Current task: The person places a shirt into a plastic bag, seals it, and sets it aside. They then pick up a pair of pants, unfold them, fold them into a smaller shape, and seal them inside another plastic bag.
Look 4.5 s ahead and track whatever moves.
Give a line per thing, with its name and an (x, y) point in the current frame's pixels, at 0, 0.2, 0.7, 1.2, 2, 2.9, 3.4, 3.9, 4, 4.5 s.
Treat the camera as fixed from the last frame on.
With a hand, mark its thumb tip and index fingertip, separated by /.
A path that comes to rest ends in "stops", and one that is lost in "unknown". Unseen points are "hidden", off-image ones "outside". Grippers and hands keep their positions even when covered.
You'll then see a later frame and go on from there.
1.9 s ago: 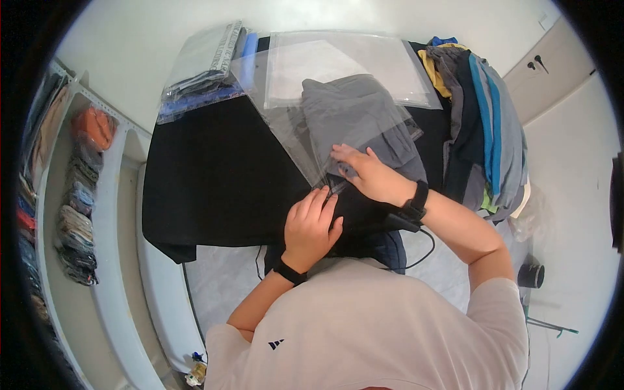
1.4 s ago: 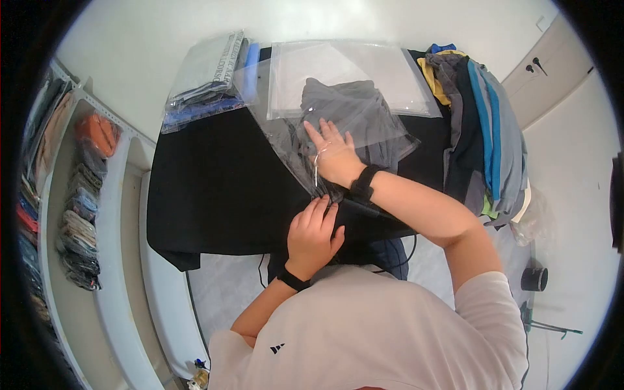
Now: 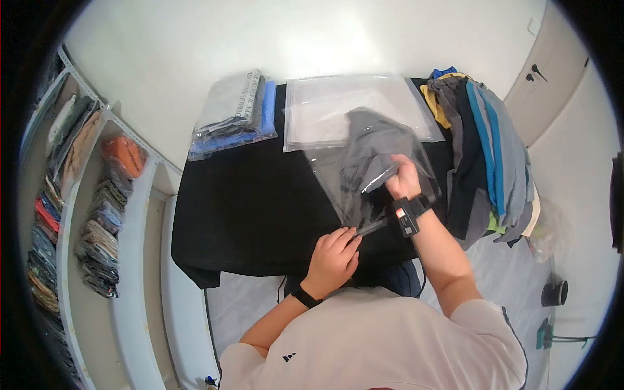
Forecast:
folded gray garment: (376, 151) (387, 167) (374, 165) (378, 154) (380, 158) (384, 166) (386, 167) (388, 166) (386, 165) (379, 160)
clear plastic bag: (363, 156) (382, 167) (376, 165) (381, 165) (383, 169) (388, 181) (390, 179) (388, 177) (386, 176) (380, 173)
left hand: (356, 254)/(359, 239) (356, 254)/(360, 242) (357, 255)/(362, 245) (356, 254)/(363, 244) (356, 256)/(365, 244) (335, 204)/(338, 201) (378, 243)/(373, 253) (381, 243)/(383, 249) (380, 243)/(383, 250) (365, 236)/(369, 242)
right hand: (387, 156)/(377, 146) (388, 177)/(379, 172) (378, 177)/(363, 174) (387, 168)/(378, 165) (368, 167)/(356, 171) (401, 189)/(380, 174) (405, 211)/(380, 184) (383, 186)/(370, 179) (386, 171)/(365, 163) (344, 167)/(334, 163)

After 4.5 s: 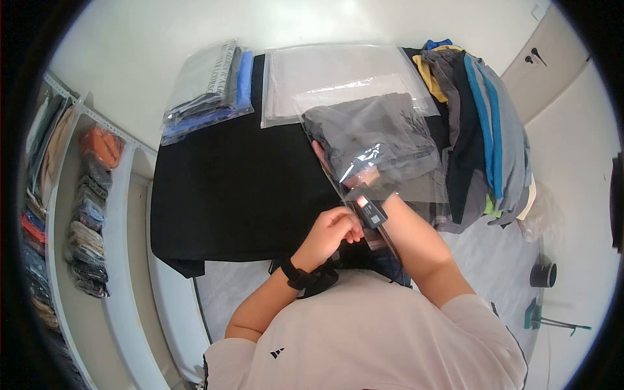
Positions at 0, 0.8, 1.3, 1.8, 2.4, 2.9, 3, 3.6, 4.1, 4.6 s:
folded gray garment: (369, 135) (367, 138) (364, 136) (361, 121) (357, 104) (358, 102) (361, 102) (358, 102) (363, 101) (363, 108)
clear plastic bag: (371, 151) (372, 160) (370, 157) (366, 143) (363, 136) (365, 133) (367, 133) (363, 136) (368, 136) (370, 144)
left hand: (354, 222)/(359, 230) (343, 232)/(335, 237) (339, 233)/(349, 215) (368, 243)/(378, 227) (376, 238)/(380, 215) stops
right hand: (329, 143)/(318, 138) (355, 182)/(352, 144) (359, 182)/(348, 153) (348, 156)/(339, 130) (342, 126)/(328, 110) (343, 130)/(340, 109) (340, 139)/(339, 118) (382, 100)/(382, 101) (327, 147)/(325, 123) (449, 173)/(445, 178)

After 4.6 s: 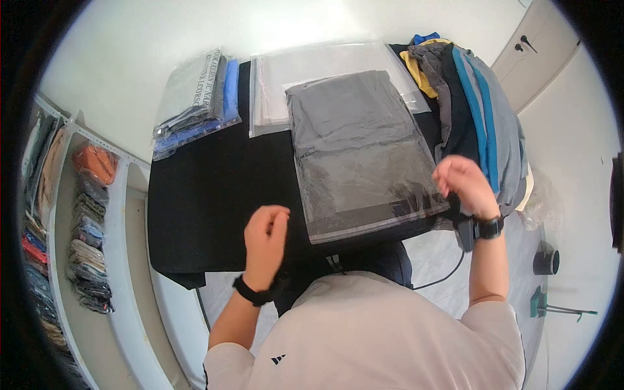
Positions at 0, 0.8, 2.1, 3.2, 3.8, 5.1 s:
folded gray garment: (349, 111) (349, 111) (355, 168) (355, 173) (354, 165) (353, 163)
clear plastic bag: (359, 148) (359, 148) (355, 168) (355, 173) (354, 165) (353, 163)
left hand: (282, 213)/(286, 215) (273, 241)/(273, 222) (284, 189)/(288, 210) (288, 205)/(278, 212) (338, 212)/(345, 171) (346, 199)/(356, 158)
right hand: (441, 173)/(438, 177) (447, 211)/(447, 186) (425, 184)/(423, 197) (356, 204)/(363, 175) (374, 199)/(369, 170) (384, 181)/(373, 156)

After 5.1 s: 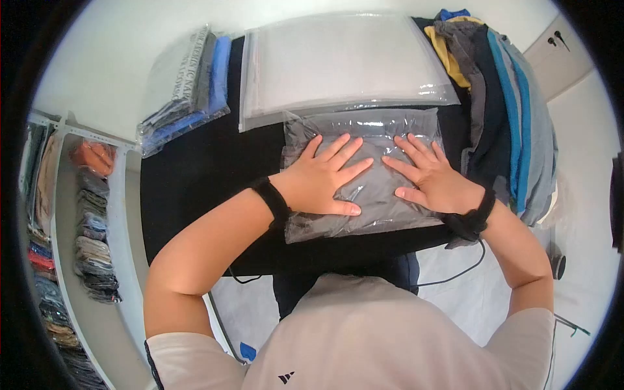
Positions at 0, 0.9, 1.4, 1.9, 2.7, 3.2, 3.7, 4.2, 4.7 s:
folded gray garment: (363, 174) (371, 179) (377, 179) (347, 203) (336, 217) (333, 219) (333, 214) (337, 214) (192, 138)
clear plastic bag: (363, 174) (371, 179) (377, 179) (347, 203) (336, 217) (333, 219) (333, 214) (337, 214) (192, 138)
left hand: (352, 214)/(367, 162) (316, 256)/(323, 210) (310, 212)/(302, 203) (205, 211)/(219, 209) (255, 234)/(244, 236) (264, 242)/(253, 242) (253, 221)/(248, 215) (277, 216)/(293, 208) (117, 192)/(137, 170)
right hand: (399, 195)/(389, 160) (404, 197)/(391, 160) (467, 223)/(453, 195) (446, 182)/(443, 167) (421, 176)/(412, 175) (415, 187)/(412, 177) (414, 181)/(415, 175) (416, 181)/(416, 176) outside/(273, 18)

